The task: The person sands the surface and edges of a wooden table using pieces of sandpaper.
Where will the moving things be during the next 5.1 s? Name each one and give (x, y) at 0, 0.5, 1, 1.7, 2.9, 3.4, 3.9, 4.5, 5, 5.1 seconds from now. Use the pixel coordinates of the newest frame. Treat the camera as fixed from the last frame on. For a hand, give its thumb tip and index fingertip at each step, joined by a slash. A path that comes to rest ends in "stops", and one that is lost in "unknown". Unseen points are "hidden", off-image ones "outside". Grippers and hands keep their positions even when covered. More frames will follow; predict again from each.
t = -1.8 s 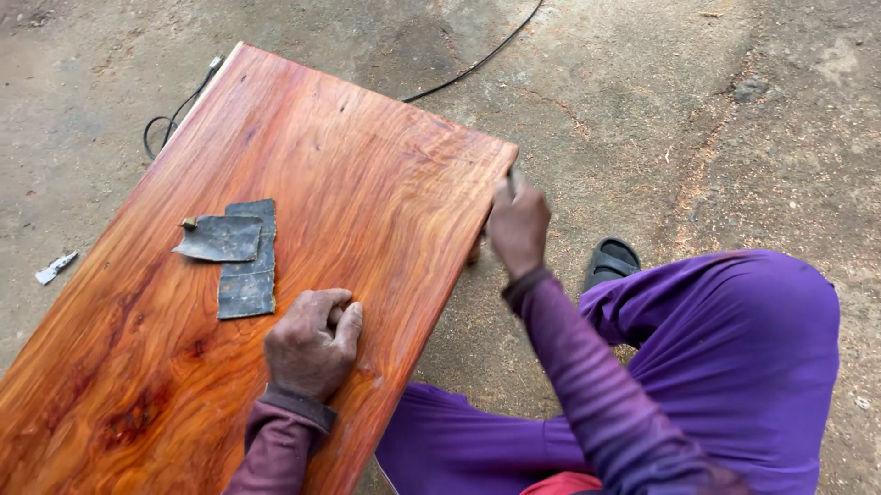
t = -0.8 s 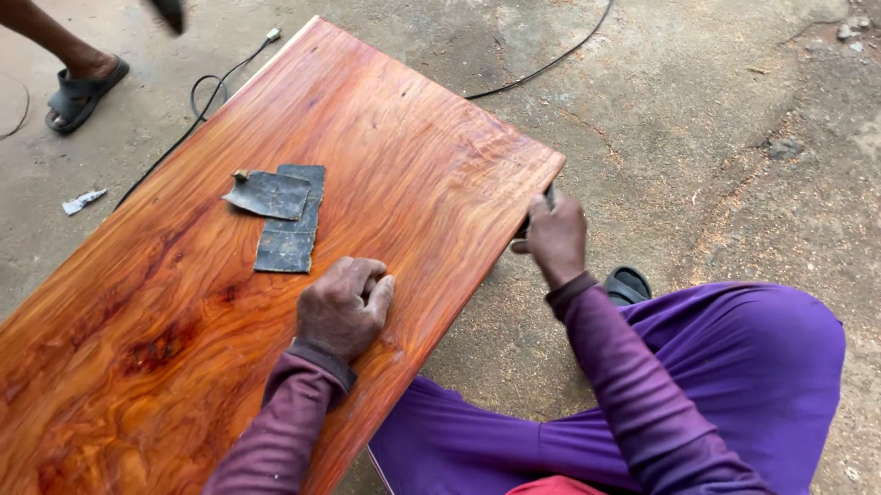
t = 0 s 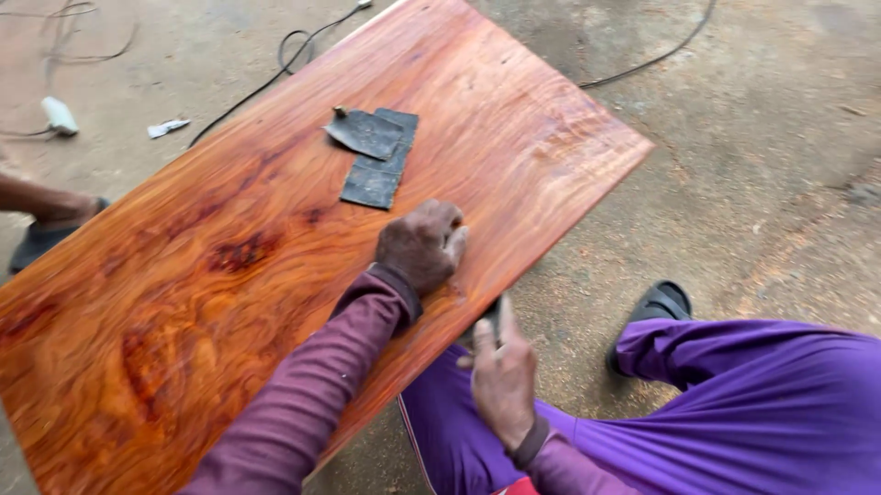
small folded gray sandpaper piece: (493, 316) hidden hidden (610, 157) (603, 139) (621, 158) (580, 149) (533, 139) (565, 129) (541, 103)
left hand: (462, 229)/(451, 222) (459, 236)/(451, 225) (452, 240)/(435, 231) (462, 250)/(454, 249) (462, 233)/(459, 235) (445, 229)/(439, 231) (438, 237)/(437, 244) (446, 261)/(442, 269) (454, 253)/(455, 258) (450, 255)/(448, 258)

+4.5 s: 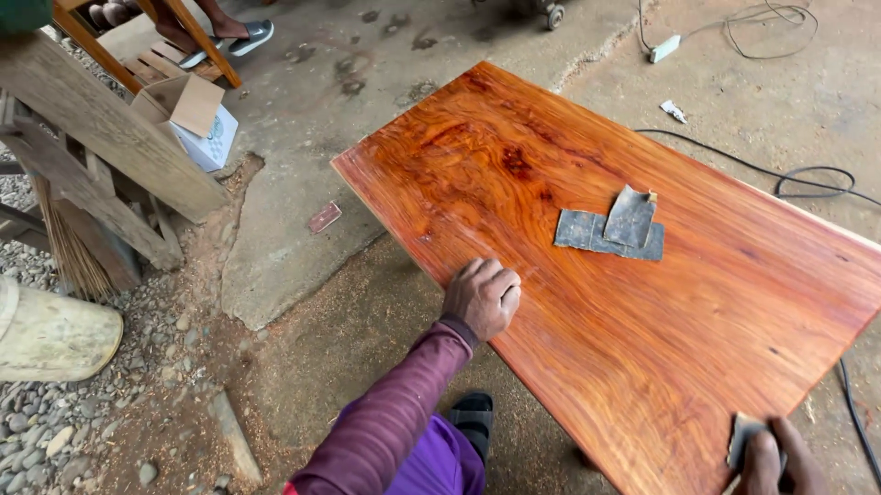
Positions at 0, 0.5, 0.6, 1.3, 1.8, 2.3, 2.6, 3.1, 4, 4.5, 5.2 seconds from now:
small folded gray sandpaper piece: (746, 441) (747, 465) (773, 421) (819, 372) (790, 406) outside (828, 350) outside outside (687, 474) (700, 469)
left hand: (517, 285)/(511, 283) (520, 286)/(514, 287) (520, 285)/(516, 283) (519, 280)/(514, 285) (515, 278)/(508, 285) (514, 278)/(508, 283) (512, 278)/(506, 283) (509, 276)/(505, 280) (506, 264)/(505, 269) stops
right hand: (766, 433)/(771, 424) (767, 457)/(759, 468) (798, 414)/(789, 430) (833, 381)/(811, 392) (811, 403)/(811, 413) (732, 484)/(737, 480) (852, 349)/(837, 349) outside outside (724, 469)/(686, 464) (729, 469)/(690, 460)

